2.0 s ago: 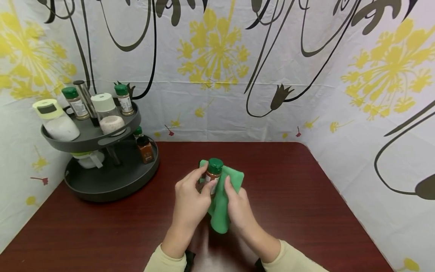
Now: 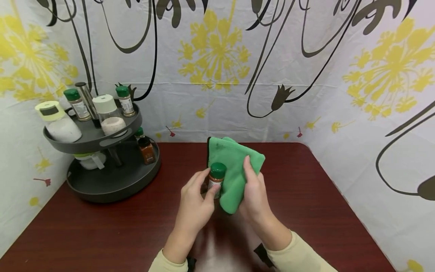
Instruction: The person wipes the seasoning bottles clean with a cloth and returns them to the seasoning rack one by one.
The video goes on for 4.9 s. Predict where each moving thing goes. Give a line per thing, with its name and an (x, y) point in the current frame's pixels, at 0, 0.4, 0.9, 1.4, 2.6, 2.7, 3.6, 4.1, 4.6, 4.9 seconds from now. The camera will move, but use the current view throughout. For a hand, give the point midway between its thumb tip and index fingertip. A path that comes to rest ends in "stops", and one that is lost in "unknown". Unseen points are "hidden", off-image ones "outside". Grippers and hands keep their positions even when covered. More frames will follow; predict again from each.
green-capped red spice bottle: (215, 178) (210, 175) (206, 172) (200, 168) (207, 171) (204, 169) (206, 168) (204, 169) (209, 173) (199, 168)
green cleaning cloth: (234, 170) (223, 189) (224, 198) (224, 205) (225, 193) (225, 196) (224, 204) (228, 202) (227, 189) (224, 192)
left hand: (220, 176) (214, 169) (209, 166) (206, 164) (213, 166) (210, 165) (213, 163) (210, 164) (214, 168) (204, 164)
right hand: (242, 156) (225, 176) (235, 177) (239, 184) (234, 173) (236, 175) (233, 179) (239, 179) (235, 170) (234, 170)

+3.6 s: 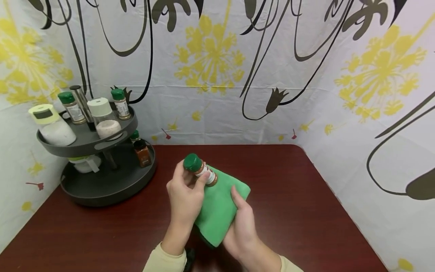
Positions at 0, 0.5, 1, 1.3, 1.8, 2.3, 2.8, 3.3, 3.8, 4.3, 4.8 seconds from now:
green-capped red spice bottle: (201, 170) (199, 171) (204, 175) (195, 170) (196, 173) (191, 173) (187, 174) (130, 166) (125, 168) (124, 170) (126, 172)
green cleaning cloth: (220, 206) (224, 203) (222, 190) (219, 193) (223, 181) (221, 189) (223, 185) (238, 181) (242, 183) (241, 185) (237, 187)
left hand: (208, 165) (205, 166) (209, 169) (199, 165) (198, 168) (194, 168) (193, 171) (140, 162) (131, 166) (127, 166) (135, 166)
right hand: (228, 181) (234, 181) (230, 171) (229, 172) (226, 171) (226, 175) (229, 169) (250, 163) (253, 164) (252, 165) (245, 171)

